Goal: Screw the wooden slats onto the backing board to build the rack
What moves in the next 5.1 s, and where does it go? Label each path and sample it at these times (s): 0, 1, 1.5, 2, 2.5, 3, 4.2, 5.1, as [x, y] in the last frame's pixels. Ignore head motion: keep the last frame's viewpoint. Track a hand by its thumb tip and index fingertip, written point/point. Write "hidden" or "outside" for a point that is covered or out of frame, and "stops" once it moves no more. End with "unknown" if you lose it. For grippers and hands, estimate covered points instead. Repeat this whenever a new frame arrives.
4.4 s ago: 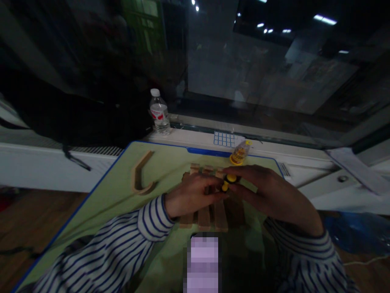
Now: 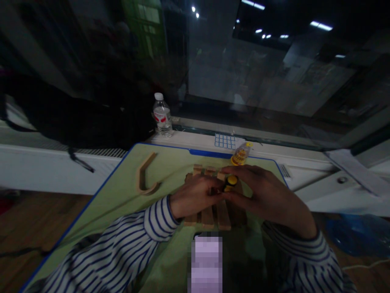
left hand: [226, 196]/[222, 198] [225, 197]/[229, 196] [228, 198]/[229, 196] [228, 196]/[224, 196] [228, 197]/[227, 196] [224, 198]/[228, 197] [227, 197]/[224, 197] [224, 197]/[229, 195]
right hand: [227, 195]/[221, 172] [230, 190]/[221, 178] [228, 190]/[224, 180] [228, 195]/[221, 174] [232, 193]/[220, 179] [230, 193]/[222, 181] [230, 195]/[219, 176] [228, 190]/[225, 180]

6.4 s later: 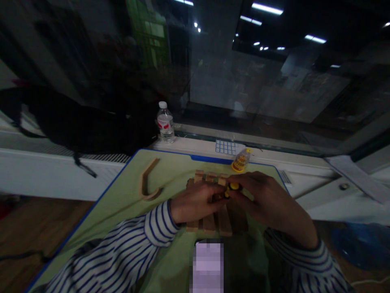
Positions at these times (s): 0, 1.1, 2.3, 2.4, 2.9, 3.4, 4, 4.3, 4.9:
right hand: [232, 193]/[224, 185] [227, 197]/[227, 187] [227, 197]/[224, 187] [227, 197]/[225, 188] [226, 196]/[226, 187] [233, 199]/[218, 183] [229, 197]/[223, 187] [228, 197]/[225, 187] [230, 202]/[218, 183]

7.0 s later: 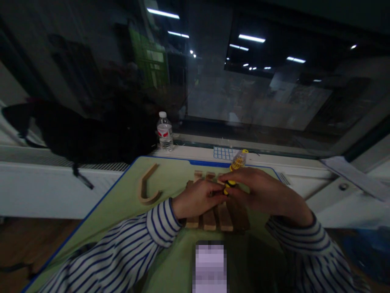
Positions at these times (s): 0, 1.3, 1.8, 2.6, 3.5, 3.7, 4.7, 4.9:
left hand: [227, 199]/[228, 200] [226, 198]/[229, 193] [226, 197]/[228, 194] [194, 195]/[201, 194] stops
right hand: [229, 191]/[217, 183] [224, 186]/[224, 181] [226, 188]/[217, 181] [230, 187]/[218, 170] stops

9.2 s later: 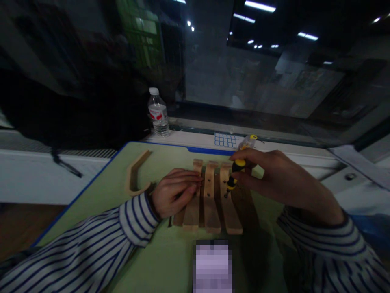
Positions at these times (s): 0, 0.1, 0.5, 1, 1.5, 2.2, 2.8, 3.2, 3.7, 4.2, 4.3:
left hand: [194, 188]/[204, 188] [195, 188]/[204, 188] [218, 188]/[224, 178] [234, 190]/[233, 184] [234, 188]/[232, 189] [233, 189]/[228, 191] [233, 191]/[230, 189] [233, 188]/[229, 189] [233, 191]/[229, 188] [232, 191]/[229, 192] [232, 191]/[229, 192]
right hand: [238, 177]/[230, 162] [237, 176]/[230, 161] [234, 175]/[229, 161] [231, 175]/[232, 166] [238, 177]/[229, 156] [239, 172]/[232, 168] [235, 174]/[232, 169] [236, 179]/[227, 161] [235, 177]/[229, 175] stops

